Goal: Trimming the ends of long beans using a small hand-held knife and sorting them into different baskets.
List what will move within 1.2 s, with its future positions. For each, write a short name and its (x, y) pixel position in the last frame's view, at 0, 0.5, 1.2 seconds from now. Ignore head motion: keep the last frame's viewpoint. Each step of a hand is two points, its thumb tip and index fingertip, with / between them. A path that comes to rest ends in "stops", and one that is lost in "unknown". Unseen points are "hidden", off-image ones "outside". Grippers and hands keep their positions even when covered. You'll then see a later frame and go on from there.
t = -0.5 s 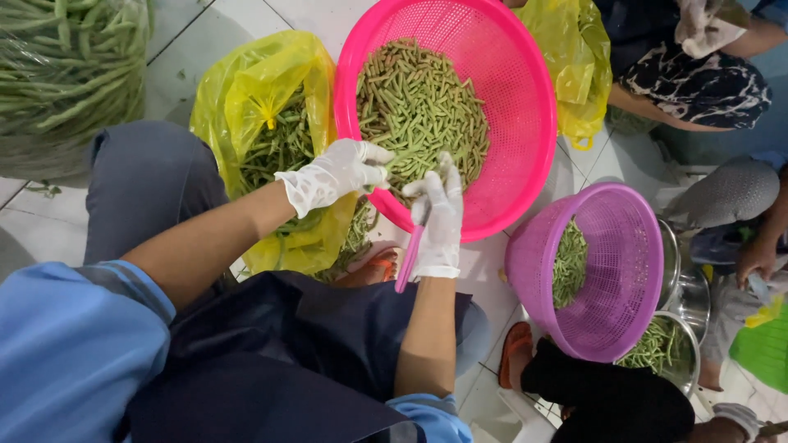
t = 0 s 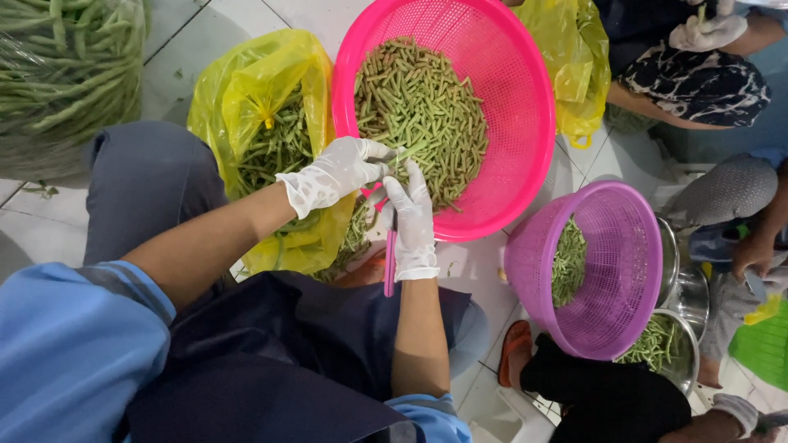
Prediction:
small knife with pink handle: (390, 255) (405, 250) (408, 261)
small bunch of green beans: (400, 160) (420, 173) hidden
left hand: (391, 171)/(397, 154) (403, 177)/(410, 165) (332, 147)/(335, 144)
right hand: (387, 181)/(406, 160) (422, 167)/(437, 159) (423, 182)/(433, 159)

